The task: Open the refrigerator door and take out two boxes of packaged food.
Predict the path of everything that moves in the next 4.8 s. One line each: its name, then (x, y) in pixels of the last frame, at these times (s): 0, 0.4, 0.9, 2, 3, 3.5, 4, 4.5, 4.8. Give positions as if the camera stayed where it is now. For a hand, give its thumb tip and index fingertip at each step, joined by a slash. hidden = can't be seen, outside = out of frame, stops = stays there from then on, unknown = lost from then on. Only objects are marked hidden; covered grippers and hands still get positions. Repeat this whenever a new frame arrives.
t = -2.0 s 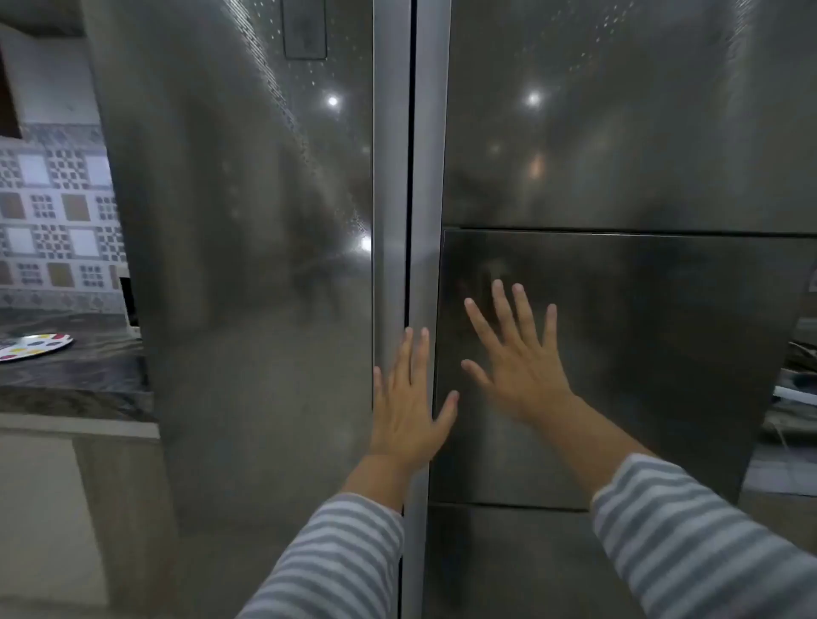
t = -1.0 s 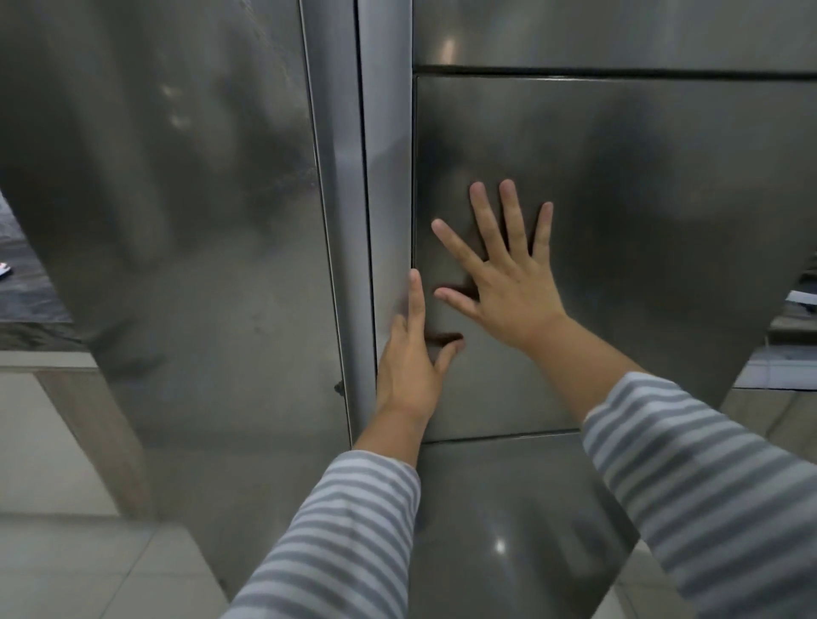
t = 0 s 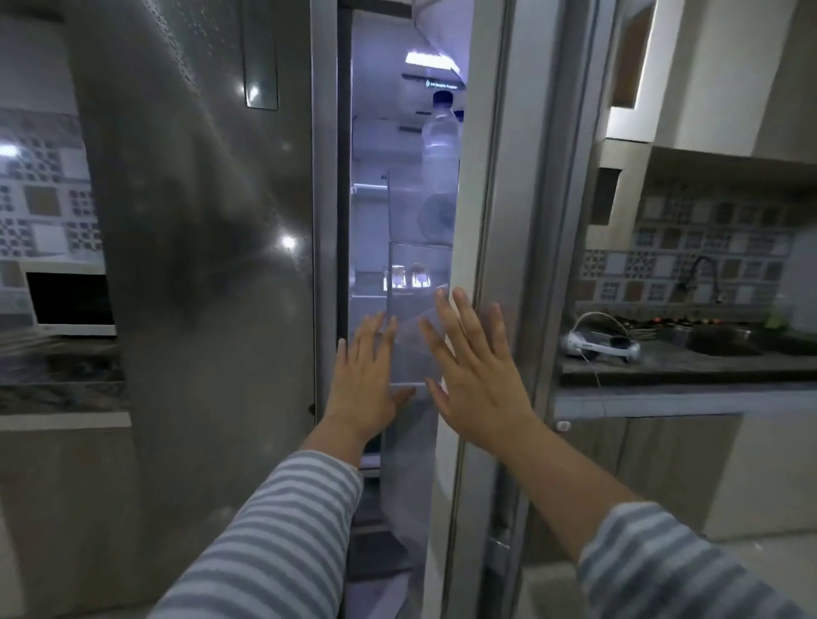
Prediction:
stainless steel refrigerator door: (492, 319) (552, 334) (602, 354) (604, 364) stops
sandwich in clear plastic box: (398, 277) (398, 277) (398, 277) (398, 277) (398, 277) (398, 277) (389, 276) (388, 273) (388, 295)
sandwich in clear plastic box: (420, 277) (420, 277) (420, 277) (420, 277) (420, 277) (420, 277) (413, 277) (420, 276) (428, 302)
left hand: (417, 382)/(390, 312) (503, 416)/(486, 318) (645, 466)/(629, 347) (432, 515)/(433, 499) (397, 321)/(395, 311) (401, 272)/(393, 258) (396, 283)/(386, 263) (397, 278)/(384, 258) (401, 301)/(388, 277)
right hand: (429, 375)/(427, 310) (518, 403)/(525, 322) (648, 459)/(681, 349) (495, 534)/(474, 489) (414, 330)/(418, 324) (415, 276)/(422, 270) (405, 283)/(418, 266) (414, 282)/(426, 262) (420, 311)/(433, 285)

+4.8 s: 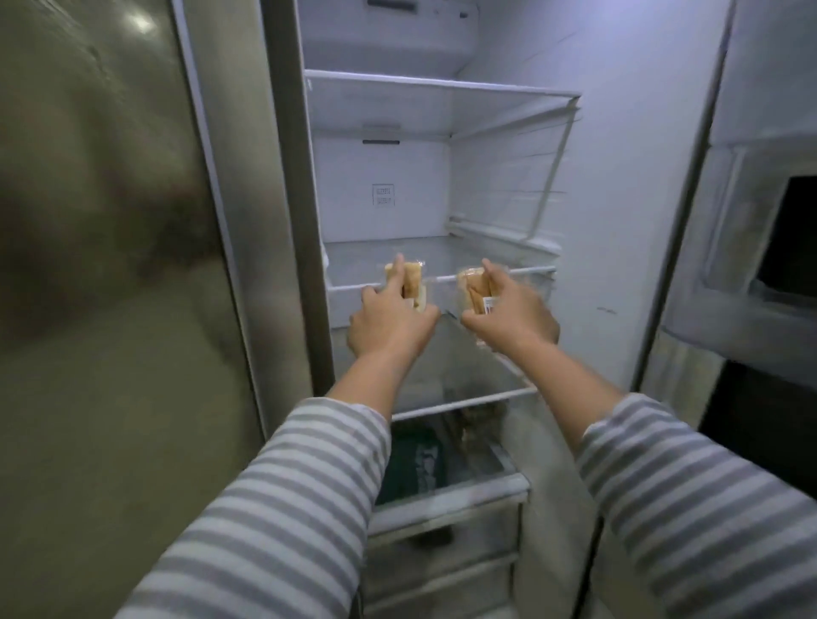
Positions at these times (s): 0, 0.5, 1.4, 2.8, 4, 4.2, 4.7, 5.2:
sandwich in clear plastic box: (406, 287) (404, 617) hidden outside outside outside outside outside
sandwich in clear plastic box: (479, 292) (532, 594) hidden outside outside outside outside outside
left hand: (434, 298)/(399, 251) outside/(391, 519) unknown
right hand: (469, 312)/(486, 259) (516, 607)/(538, 503) unknown

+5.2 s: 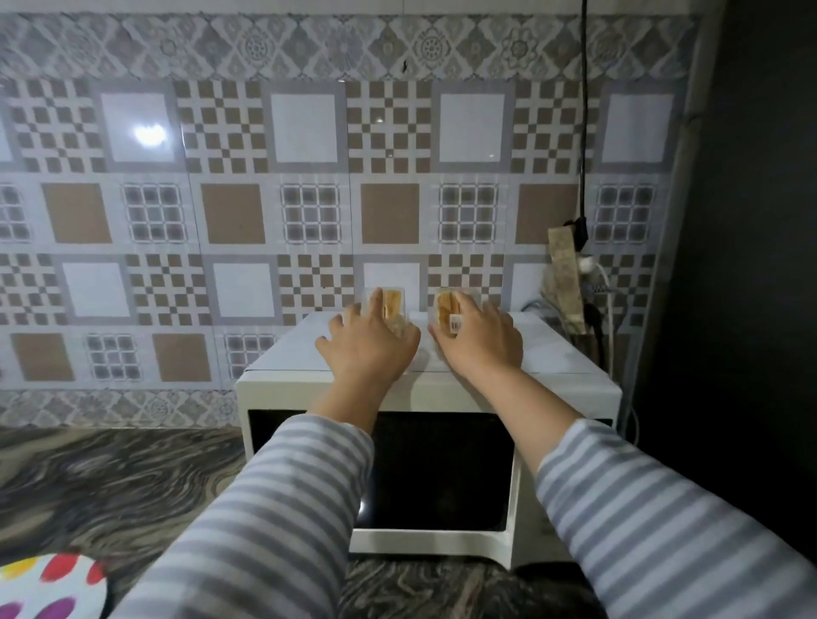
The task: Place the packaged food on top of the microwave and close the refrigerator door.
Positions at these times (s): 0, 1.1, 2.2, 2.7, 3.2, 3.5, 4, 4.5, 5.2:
sandwich in clear plastic box: (387, 313) (306, 577) hidden hidden hidden hidden hidden hidden hidden
sandwich in clear plastic box: (448, 314) (475, 357) stops

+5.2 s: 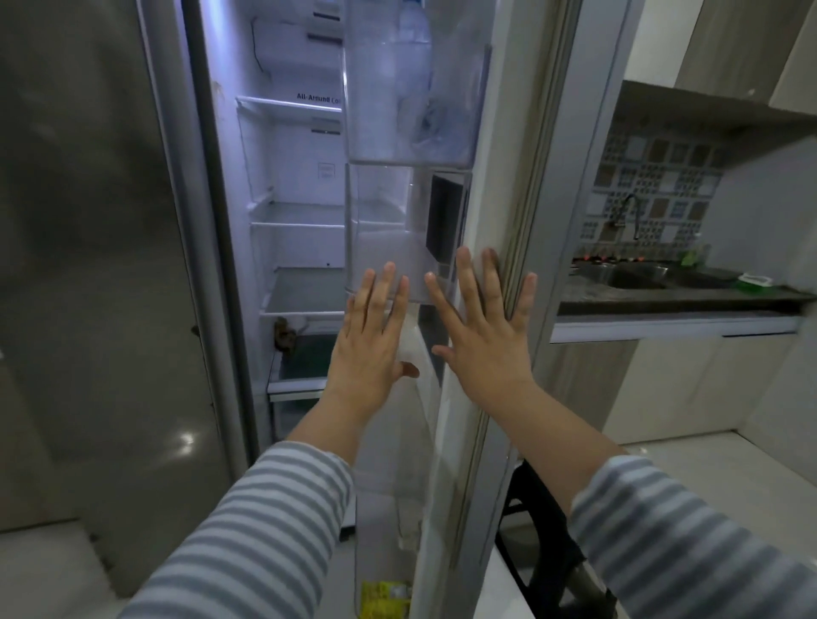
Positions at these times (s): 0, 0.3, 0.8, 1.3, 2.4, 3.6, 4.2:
stainless steel refrigerator door: (460, 287) (406, 278) (345, 288) (362, 268) (342, 232) (224, 380) hidden
left hand: (418, 378)/(402, 279) (343, 359)/(318, 266) (277, 346)/(256, 290) (287, 346)/(269, 289) (282, 307)/(254, 267) outside outside
right hand: (434, 346)/(436, 266) (338, 335)/(340, 251) (313, 336)/(315, 273) (302, 323)/(294, 261) (288, 286)/(269, 240) outside outside

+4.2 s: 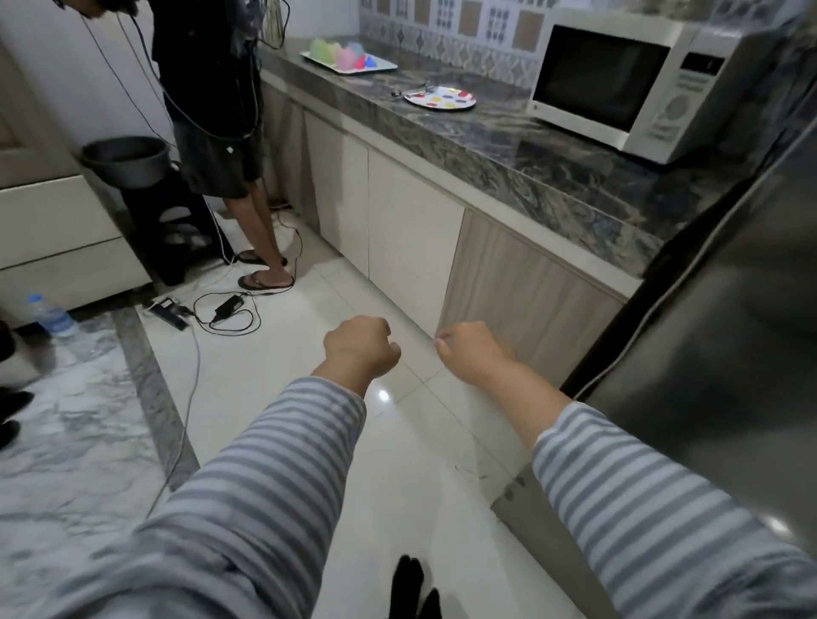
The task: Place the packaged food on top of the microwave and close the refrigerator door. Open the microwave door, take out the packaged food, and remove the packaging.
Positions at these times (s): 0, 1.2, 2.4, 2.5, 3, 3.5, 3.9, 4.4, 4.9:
white microwave door with dark window: (600, 79) (600, 79) (600, 79) (600, 79) (590, 74) (587, 78) (590, 94) (579, 99) (539, 106)
left hand: (391, 338)/(386, 325) (503, 126)/(503, 130) (651, 109)/(670, 57) (652, 109)/(672, 57) (649, 105)/(673, 55) (629, 69)/(644, 39) (641, 24)/(648, 12) (612, 27)/(623, 14) (538, 13)/(555, 11)
right hand: (439, 336)/(436, 335) (525, 126)/(527, 135) (668, 117)/(694, 57) (670, 115)/(696, 56) (671, 114)/(696, 53) (677, 86)/(692, 47) (657, 33)/(684, 12) (615, 31)/(646, 15) (520, 19)/(540, 9)

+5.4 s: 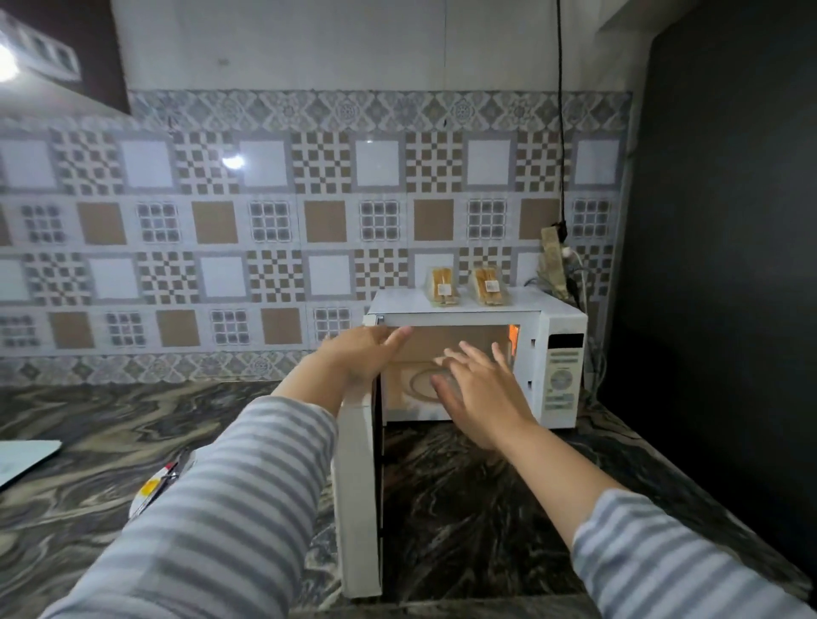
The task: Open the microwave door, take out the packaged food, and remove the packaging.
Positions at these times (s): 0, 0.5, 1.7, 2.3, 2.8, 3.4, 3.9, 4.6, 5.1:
sandwich in clear plastic box: (442, 286) (442, 286) (452, 286) (499, 392) (525, 465) (548, 474) (542, 476) (544, 474) (548, 464)
sandwich in clear plastic box: (488, 285) (488, 285) (500, 285) (556, 393) (596, 466) (605, 461) stops
white microwave door with dark window: (360, 447) (285, 431) stops
left hand: (410, 325)/(393, 337) (457, 308)/(443, 293) (466, 294)/(452, 267) (523, 404)/(505, 368) (551, 472)/(530, 436) (549, 454)/(523, 427) (557, 525)/(520, 454) (559, 511)/(520, 455) (557, 487)/(528, 439)
right hand: (434, 369)/(433, 354) (476, 316)/(478, 301) (493, 295)/(496, 272) (551, 405)/(555, 369) (587, 475)/(591, 439) (583, 469)/(578, 447) (565, 507)/(560, 505) (565, 499)/(566, 508) (577, 483)/(568, 476)

